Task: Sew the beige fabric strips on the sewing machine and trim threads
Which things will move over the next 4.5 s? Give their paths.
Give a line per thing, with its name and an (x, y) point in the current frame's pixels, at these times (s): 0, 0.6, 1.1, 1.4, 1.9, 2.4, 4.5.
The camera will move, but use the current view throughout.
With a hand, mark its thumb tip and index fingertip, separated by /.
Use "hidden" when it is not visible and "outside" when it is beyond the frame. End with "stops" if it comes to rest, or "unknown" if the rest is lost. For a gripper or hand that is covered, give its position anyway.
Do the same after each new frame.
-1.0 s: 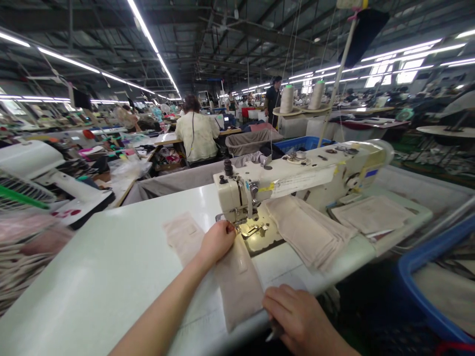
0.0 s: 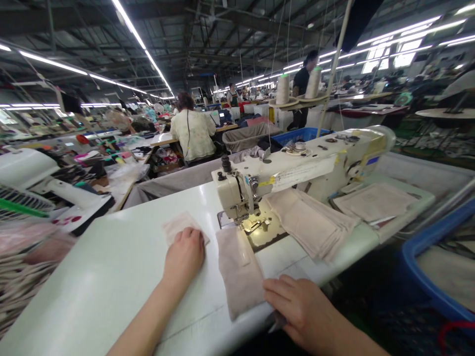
beige fabric strip: (183, 232) (165, 247) stops
beige fabric strip: (240, 271) (236, 257) (231, 246) (228, 237) (224, 225) (218, 215) (192, 236)
beige fabric strip: hidden hidden hidden hidden hidden (311, 216) (251, 284)
metal thread snips: (277, 323) (277, 318) (266, 286) (260, 273) (274, 255) (294, 235) hidden
left hand: (199, 237)/(200, 236) (250, 308)/(266, 287) (246, 289)/(260, 271) (243, 274)/(255, 260) (239, 255)/(249, 244) (237, 239)/(244, 232) (236, 238)/(238, 243)
right hand: (283, 313)/(269, 307) (281, 307)/(261, 296) (270, 282)/(257, 277) (266, 269)/(253, 265) (281, 252)/(264, 245) (300, 234)/(285, 226) unknown

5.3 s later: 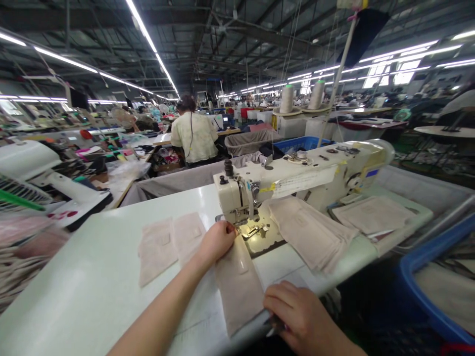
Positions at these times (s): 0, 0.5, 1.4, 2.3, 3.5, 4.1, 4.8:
beige fabric strip: (239, 283) (239, 282) (234, 266) (229, 247) (216, 217) (211, 215) (188, 237)
beige fabric strip: hidden hidden hidden (309, 229) (299, 230) (298, 229) (322, 272)
metal thread snips: (275, 325) (273, 324) (272, 334) (263, 282) (317, 225) (315, 217) (334, 236)
left hand: (232, 232)/(232, 240) (232, 231)/(231, 239) (252, 313)/(262, 307) (245, 287)/(257, 276) (235, 240)/(242, 239) (232, 242)/(239, 233) (221, 272)/(233, 267)
right hand: (279, 320)/(266, 315) (276, 321)/(267, 316) (276, 328)/(258, 311) (272, 280)/(257, 273) (314, 224)/(313, 220) (310, 218)/(312, 218) (309, 243)/(311, 245)

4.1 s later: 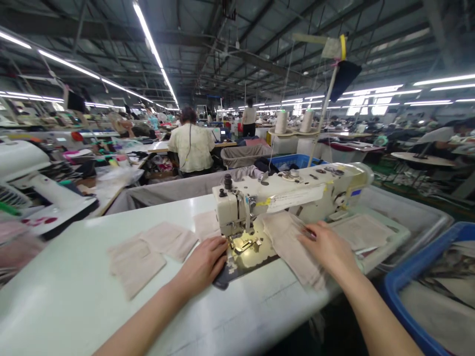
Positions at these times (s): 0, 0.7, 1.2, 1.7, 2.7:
beige fabric strip: (208, 227) (183, 247) stops
beige fabric strip: (292, 245) (316, 289) (249, 311) (237, 314) (232, 301)
metal thread snips: (309, 233) (326, 252) (294, 301) (283, 347) (263, 350)
left hand: (227, 256)/(235, 248) (216, 287)/(228, 284) (239, 259)/(240, 268) (234, 254)/(229, 260) (227, 245)/(227, 255)
right hand: (304, 234)/(305, 234) (304, 259)/(305, 261) (276, 303)/(276, 311) (268, 344)/(266, 344) (267, 353)/(258, 339)

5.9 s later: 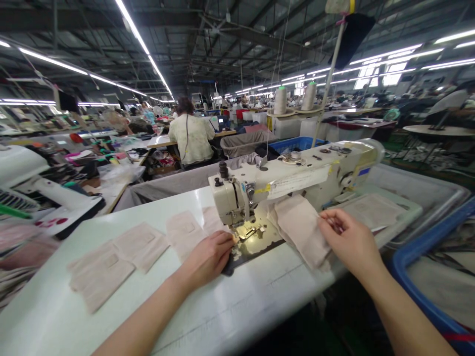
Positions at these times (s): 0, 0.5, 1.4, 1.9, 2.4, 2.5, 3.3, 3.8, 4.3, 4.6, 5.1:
beige fabric strip: (215, 222) (210, 219) (191, 234) (191, 234) (191, 234) (191, 234) (191, 234) (191, 234) (178, 239) (173, 246) (173, 246)
beige fabric strip: (302, 229) (295, 233) (246, 318) (256, 317) (242, 292) (242, 291) (237, 284) (235, 284) (233, 279) (232, 269) (227, 257)
metal thread snips: (334, 224) (334, 237) (278, 291) (281, 287) (287, 304) (289, 308) (271, 322) (268, 320) (268, 327) (274, 333) (264, 305)
left hand: (232, 249)/(241, 247) (231, 242)/(238, 241) (221, 263)/(230, 261) (248, 266)/(246, 270) (230, 241)/(232, 247) (229, 241)/(232, 247) (226, 235)/(229, 241) (226, 235)/(229, 240) (208, 235)/(209, 241) (236, 304)/(247, 296) (243, 311)/(260, 292)
right hand: (319, 221)/(319, 220) (318, 235)/(309, 226) (257, 291)/(264, 302) (263, 290)/(265, 298) (271, 299)/(269, 300) (272, 303)/(272, 307) (274, 322)/(265, 319) (273, 320)/(266, 319) (277, 325)/(261, 318) (278, 328)/(255, 314) (270, 305)/(250, 296)

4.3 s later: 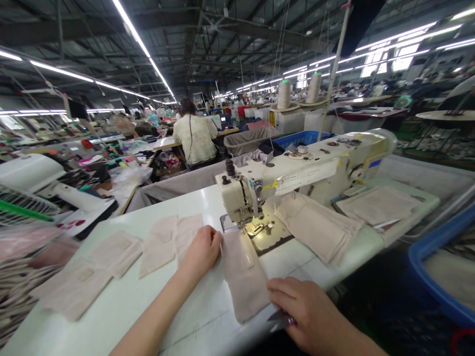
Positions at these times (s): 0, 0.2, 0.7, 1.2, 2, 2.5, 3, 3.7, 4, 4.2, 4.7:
beige fabric strip: (189, 236) (183, 244) stops
beige fabric strip: (244, 274) (242, 265) (237, 253) (232, 239) (220, 218) (217, 215) (205, 228) stops
beige fabric strip: hidden hidden hidden hidden (316, 222) (303, 226) (305, 244) (264, 284) (252, 282) (254, 280) (253, 287)
metal thread snips: (280, 320) (286, 326) (275, 299) (264, 273) (284, 246) (317, 214) (354, 220) (302, 267) (312, 281) (317, 286) (298, 307)
left hand: (217, 232)/(218, 238) (247, 299)/(259, 290) (255, 305)/(271, 286) unknown
right hand: (289, 318)/(272, 311) (290, 321)/(267, 308) (281, 299)/(261, 291) (269, 272)/(254, 267) (292, 246)/(278, 241) (314, 213)/(316, 217) (325, 224)/(318, 222) (281, 266)/(282, 270) (294, 287)/(295, 296) (294, 292)/(292, 295) (287, 310)/(284, 310)

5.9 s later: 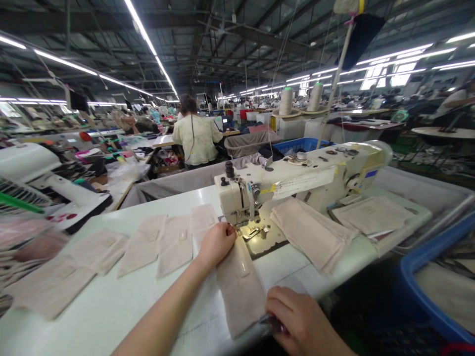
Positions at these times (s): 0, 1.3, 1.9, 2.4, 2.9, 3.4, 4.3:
beige fabric strip: (203, 222) (203, 222) (203, 222) (203, 222) (203, 222) (203, 222) (175, 248)
beige fabric strip: (240, 285) (235, 265) (229, 248) (224, 233) (217, 221) (215, 216) (218, 248)
metal thread snips: (272, 322) (273, 321) (261, 287) (252, 267) (259, 274) (260, 277) (265, 277)
left hand: (232, 233)/(232, 241) (252, 324)/(266, 308) unknown
right hand: (278, 324)/(271, 324) (278, 319)/(264, 314) (263, 286)/(256, 284) (256, 266)/(245, 262) (262, 271)/(251, 267) (265, 273)/(253, 269) (270, 275)/(255, 270)

